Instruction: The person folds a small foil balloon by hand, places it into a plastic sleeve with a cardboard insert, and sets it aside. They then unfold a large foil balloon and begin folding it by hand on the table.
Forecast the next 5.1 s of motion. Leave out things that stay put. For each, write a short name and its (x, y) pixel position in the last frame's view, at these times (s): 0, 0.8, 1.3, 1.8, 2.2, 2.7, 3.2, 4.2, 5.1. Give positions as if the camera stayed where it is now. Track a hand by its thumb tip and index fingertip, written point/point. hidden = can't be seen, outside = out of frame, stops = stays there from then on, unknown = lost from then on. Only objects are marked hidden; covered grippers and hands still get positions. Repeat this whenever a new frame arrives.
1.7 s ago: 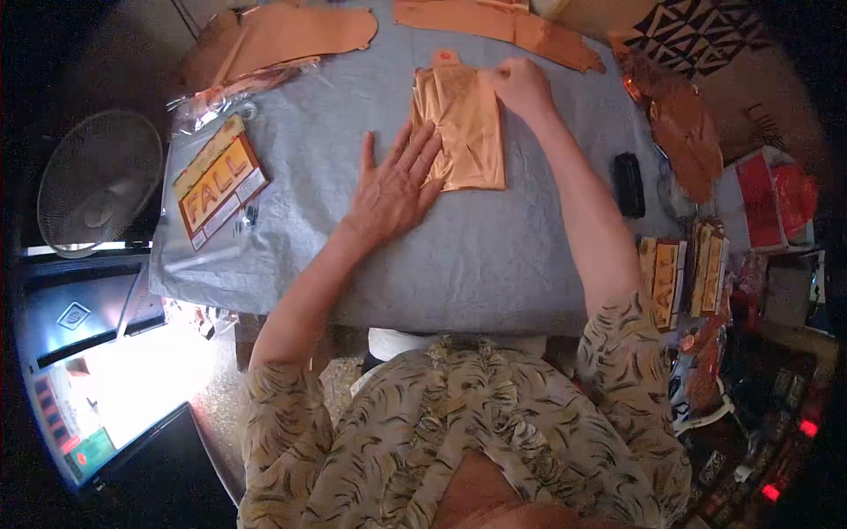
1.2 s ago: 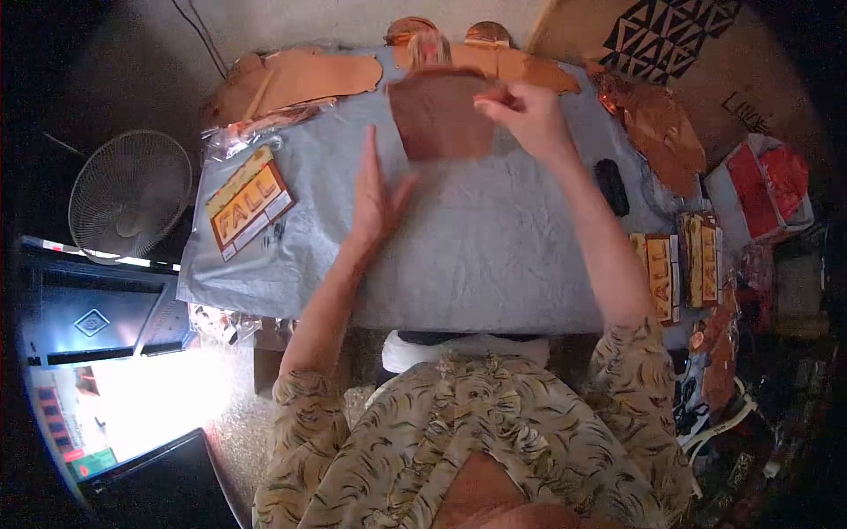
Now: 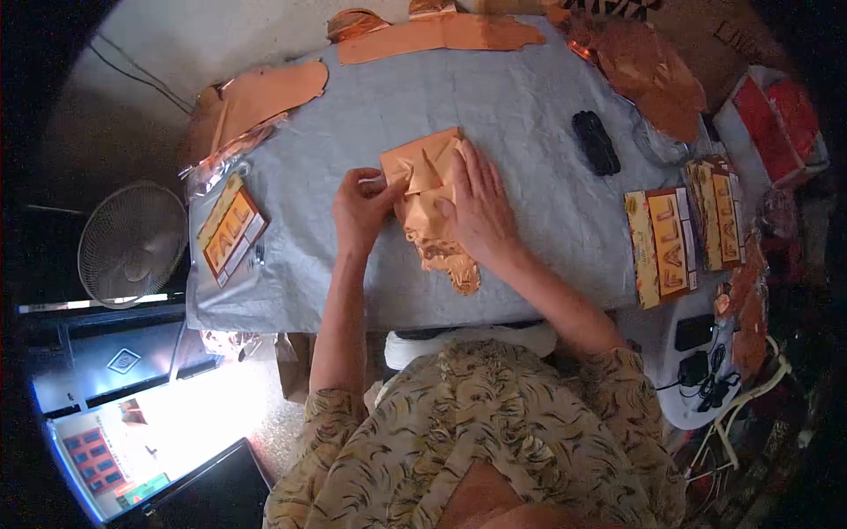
left hand: (401, 182)/(378, 176) (399, 182)/(379, 172) (400, 181)/(383, 170) (401, 178)/(388, 168) (401, 181)/(386, 170) (392, 171)/(397, 161) (384, 155)/(382, 148) (378, 155)/(380, 138) (416, 195)/(420, 157)
right hand: (444, 199)/(459, 151) (468, 174)/(486, 138) (464, 143)/(474, 127) (455, 147)/(461, 159) (447, 158)/(461, 124) (436, 177)/(449, 137) (433, 177)/(450, 135) (435, 176)/(449, 135) (505, 141)/(495, 122)

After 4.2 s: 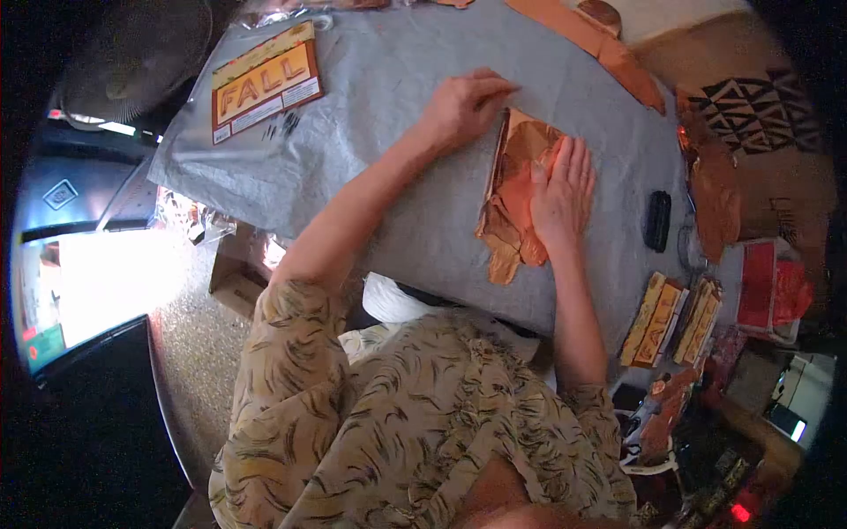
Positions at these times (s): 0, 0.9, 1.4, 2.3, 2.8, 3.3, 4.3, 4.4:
small copper foil balloon: (524, 188) (540, 198) (524, 196) stops
left hand: (507, 108)/(517, 95) (519, 170)/(544, 139) (512, 172)/(537, 136) (505, 107)/(507, 99) (517, 151)/(537, 125) (490, 147)/(502, 107) (489, 185)/(499, 132) (490, 189)/(504, 134)
right hand: (540, 163)/(573, 137) (611, 177)/(614, 157) (539, 164)/(569, 132) (539, 159)/(567, 130) stops

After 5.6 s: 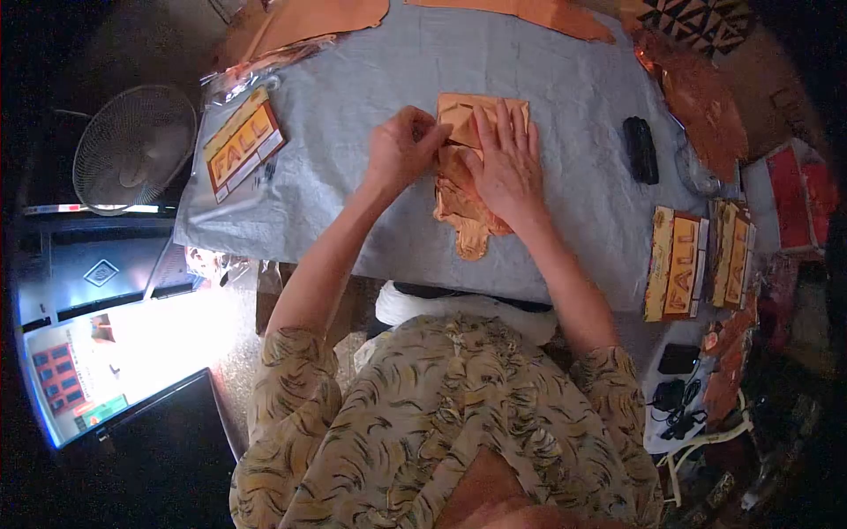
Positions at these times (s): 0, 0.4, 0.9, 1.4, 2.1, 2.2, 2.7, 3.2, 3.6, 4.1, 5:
left hand: (446, 127)/(430, 127) (447, 131)/(428, 121) (448, 132)/(434, 118) (443, 130)/(432, 115) (441, 132)/(431, 121) (443, 131)/(432, 121) (443, 132)/(439, 117) (446, 130)/(444, 117) (445, 128)/(444, 106) (444, 138)/(443, 108) (428, 116)/(434, 89)
right hand: (463, 150)/(481, 108) (466, 150)/(485, 106) (450, 154)/(465, 111) (448, 150)/(466, 106) (448, 146)/(462, 101) (451, 144)/(467, 100) (453, 146)/(460, 103) unknown

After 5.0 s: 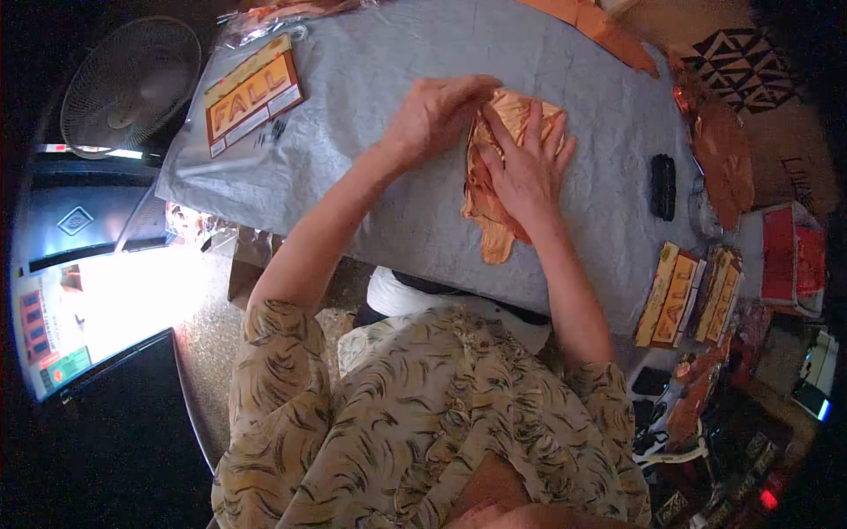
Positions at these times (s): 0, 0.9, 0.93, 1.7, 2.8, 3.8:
left hand: (482, 107)/(497, 81) (476, 83)/(477, 76) (477, 83)/(477, 76) (484, 88)/(473, 66) (474, 166)/(471, 110) (467, 165)/(484, 135)

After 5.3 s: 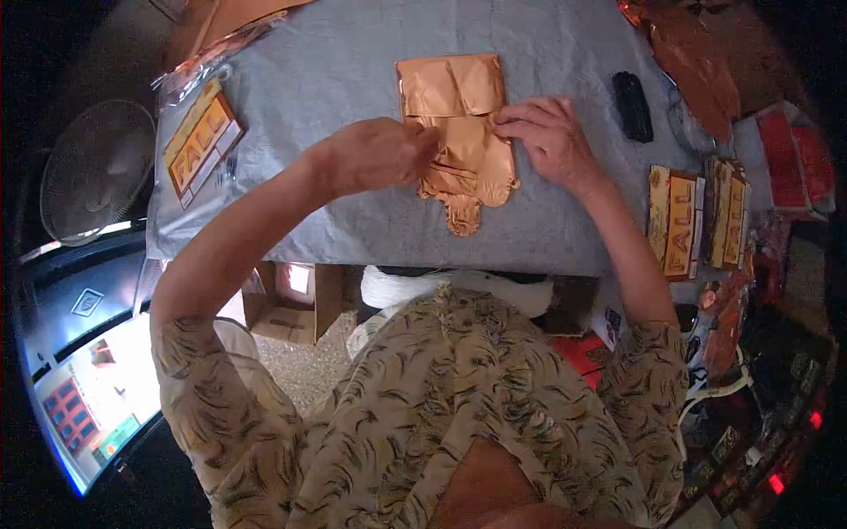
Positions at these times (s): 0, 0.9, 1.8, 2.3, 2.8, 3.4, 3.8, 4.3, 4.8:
small copper foil balloon: (458, 135) (457, 121) (454, 121) (450, 95) (449, 95) (445, 96) stops
left hand: (395, 163)/(412, 142) (415, 148)/(425, 130) (410, 165)/(415, 109) (415, 134)/(400, 101) (418, 129)/(403, 100) (415, 125)/(393, 89) (410, 130)/(387, 92) (446, 133)/(436, 82) (430, 122)/(419, 75)
right hand: (523, 134)/(505, 131) (522, 150)/(506, 120) (517, 139)/(507, 124) (506, 122)/(517, 120) (503, 124)/(515, 121) (462, 162)/(448, 101) (456, 148)/(450, 92) (457, 145)/(450, 92) (469, 132)/(475, 77)

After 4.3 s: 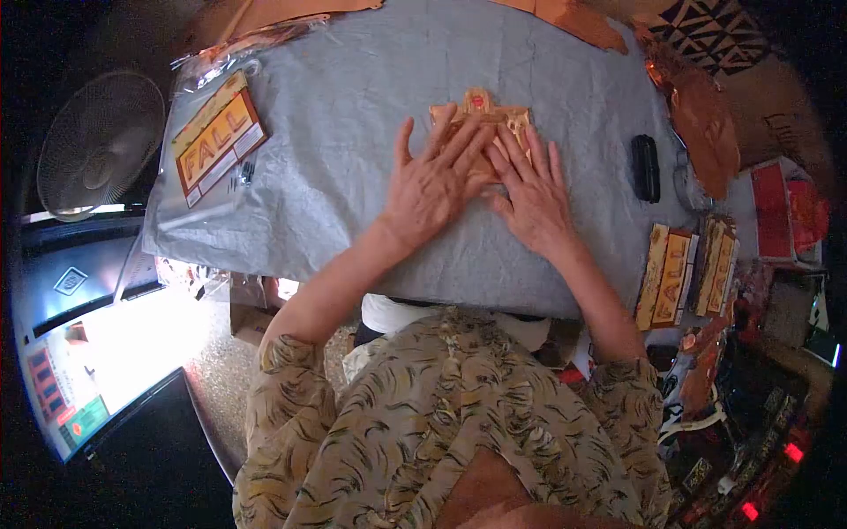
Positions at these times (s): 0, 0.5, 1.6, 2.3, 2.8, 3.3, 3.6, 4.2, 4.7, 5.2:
left hand: (481, 178)/(481, 128) (467, 165)/(463, 116) (489, 140)/(485, 121) (473, 127)/(452, 120) (470, 128)/(450, 123) (446, 157)/(427, 106) (469, 162)/(471, 116) (467, 160)/(468, 116) unknown
right hand: (488, 191)/(489, 139) (500, 179)/(515, 127) (500, 179)/(522, 133) (499, 179)/(518, 131) (471, 184)/(485, 128) (479, 183)/(483, 128) (474, 182)/(481, 127) (494, 143)/(522, 100) (492, 172)/(504, 121) (477, 188)/(480, 149)

